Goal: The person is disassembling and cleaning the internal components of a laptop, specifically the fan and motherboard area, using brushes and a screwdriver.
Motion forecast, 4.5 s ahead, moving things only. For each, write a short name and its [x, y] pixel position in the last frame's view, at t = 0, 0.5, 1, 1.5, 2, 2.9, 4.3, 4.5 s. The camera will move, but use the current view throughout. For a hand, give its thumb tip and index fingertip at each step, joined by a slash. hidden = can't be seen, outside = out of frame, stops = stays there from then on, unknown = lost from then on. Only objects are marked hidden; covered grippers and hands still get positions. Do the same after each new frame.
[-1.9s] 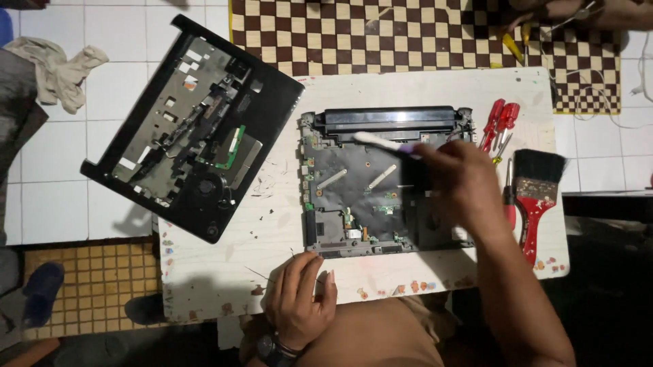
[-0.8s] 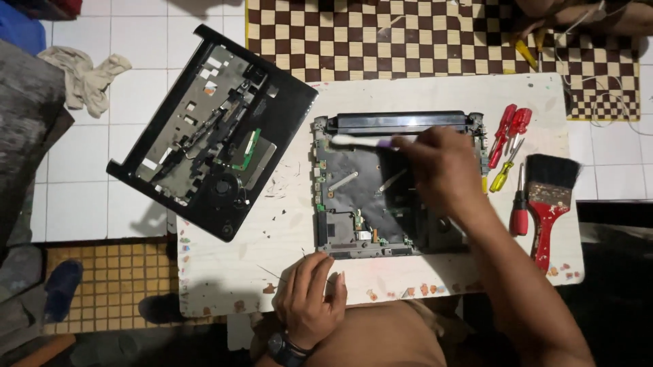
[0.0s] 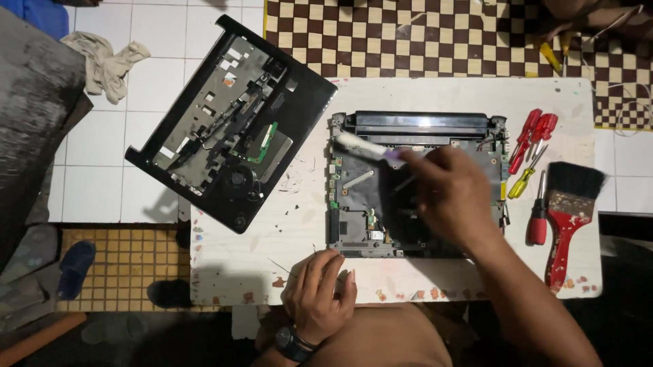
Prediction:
purple and white toothbrush: [394, 156] [410, 165] [459, 178] [468, 211] [446, 238] [442, 251] [549, 178] [544, 182]
right hand: [421, 186]/[404, 149] [439, 195]/[423, 161] [473, 217]/[474, 179] [484, 259]/[462, 213] [469, 279]/[451, 236] [469, 297]/[455, 252] [525, 217]/[531, 189] [544, 222]/[557, 208]

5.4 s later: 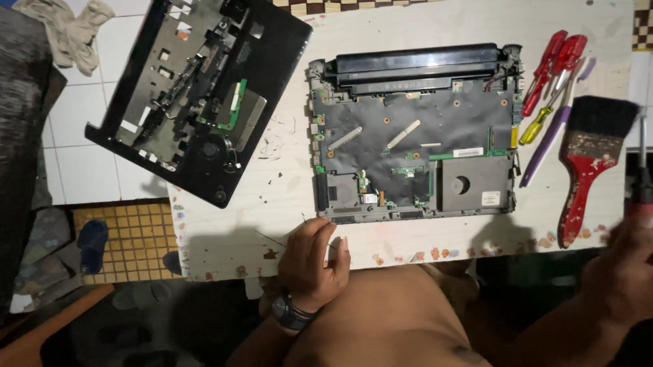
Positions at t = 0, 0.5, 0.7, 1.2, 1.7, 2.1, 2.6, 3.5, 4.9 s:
screwdriver with red and black handle: [526, 196] [502, 223] [476, 218] [472, 212] [465, 212] [452, 210] [454, 210] [450, 209] [455, 208]

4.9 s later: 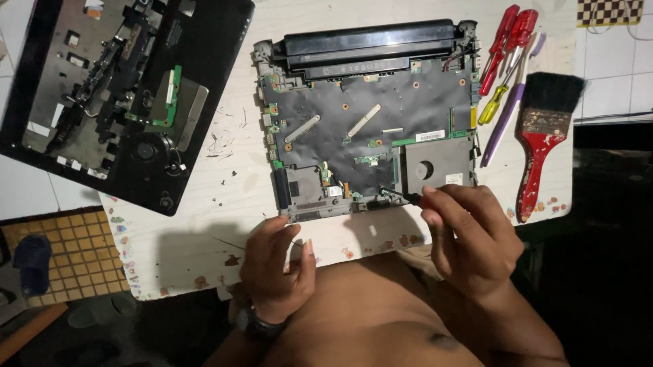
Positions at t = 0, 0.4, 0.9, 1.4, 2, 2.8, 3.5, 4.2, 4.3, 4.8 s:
screwdriver with red and black handle: [414, 200] [415, 205] [405, 221] [403, 224] [407, 228] [409, 226] [396, 225] [364, 243] [365, 241] [369, 239]
tiny screw: hidden [382, 186] [382, 186] [382, 186] [382, 186] [385, 187] [342, 197] [300, 227] [288, 223] hidden
left hand: [305, 241]/[297, 230] [347, 249]/[335, 230] [370, 224]/[401, 205] [394, 238]/[405, 223] [404, 246]/[410, 225] [398, 240]/[410, 232] [321, 240]/[311, 230] [284, 233]/[289, 229] [270, 231]/[276, 228] [235, 198]/[232, 197]
right hand: [433, 211]/[431, 188] [435, 221]/[443, 213] [408, 251]/[424, 233] [399, 259]/[416, 237] [413, 260]/[427, 240] [408, 255]/[418, 242] [419, 241]/[426, 230] [385, 254]/[393, 240] [387, 250]/[394, 238] [388, 247]/[395, 236]

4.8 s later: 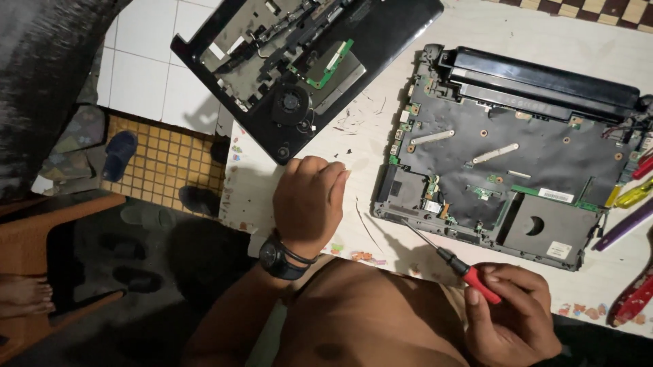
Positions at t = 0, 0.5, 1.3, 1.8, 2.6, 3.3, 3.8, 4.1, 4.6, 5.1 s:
screwdriver with red and black handle: [457, 265] [505, 262] [579, 257] [556, 245] [554, 250] [553, 251] [551, 250] [561, 254] outside [620, 110]
left hand: [344, 173]/[341, 170] [358, 190]/[352, 176] [424, 166]/[400, 136] [429, 165]/[409, 133] [422, 154]/[409, 133] [485, 88]/[488, 48] [484, 87]/[484, 55] [477, 81]/[485, 49] [470, 83]/[486, 45] [466, 83]/[488, 43]
right hand: [475, 281]/[488, 274] [526, 286]/[541, 278] [643, 292]/[618, 280] [617, 274]/[600, 264] [604, 271]/[593, 261] [602, 272]/[597, 259] [601, 270]/[595, 257] [608, 275]/[611, 267] outside outside/[652, 95]

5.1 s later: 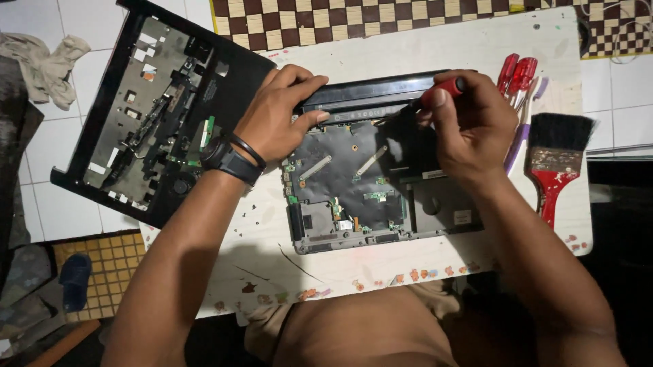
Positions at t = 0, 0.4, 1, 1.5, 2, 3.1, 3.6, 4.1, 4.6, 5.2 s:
screwdriver with red and black handle: [420, 103] [421, 101] [400, 97] [387, 101] [383, 102] [390, 102] [391, 99] [390, 96] [395, 99] [470, 131]
left hand: [324, 113]/[325, 77] [325, 114]/[325, 78] [385, 117]/[389, 106] [371, 114]/[399, 113] [385, 116]/[368, 113] [387, 119]/[393, 103] [396, 120]/[387, 105] [383, 116]/[388, 99] [388, 110]/[389, 99] [371, 157]/[363, 125]
right hand: [439, 93]/[436, 84] [438, 90]/[436, 80] [394, 105]/[397, 104] [377, 104]/[408, 97] [385, 111]/[393, 99] [396, 114]/[397, 76] [384, 107]/[404, 81] [393, 104]/[404, 92] [393, 104]/[405, 98] [497, 119]/[502, 118]

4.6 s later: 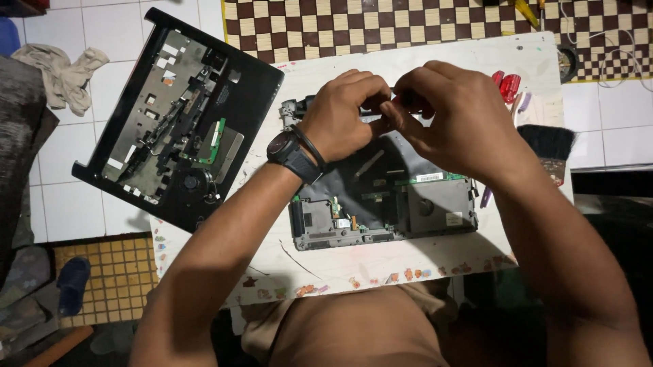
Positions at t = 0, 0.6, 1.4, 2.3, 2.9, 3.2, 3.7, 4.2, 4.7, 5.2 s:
screwdriver with red and black handle: [392, 103] [457, 131] [431, 204] [446, 202] [455, 201] [454, 201] [454, 202] [490, 193] [521, 182] [509, 151]
left hand: [386, 115]/[386, 104] [369, 156]/[363, 128] [375, 200]/[374, 195] [313, 203]/[308, 201] [255, 208]/[251, 205] [256, 211]/[253, 211] [256, 211]/[254, 209] [276, 192]/[271, 176] [346, 200]/[324, 127] [330, 212]/[327, 135]
right hand: [390, 106]/[400, 101] [481, 121]/[486, 120] [474, 199]/[467, 193] [489, 194]/[483, 193] [496, 196]/[491, 196] [493, 196]/[486, 196] [494, 196]/[487, 197] [529, 191]/[523, 194] [560, 196]/[544, 193] [534, 168]/[533, 159]

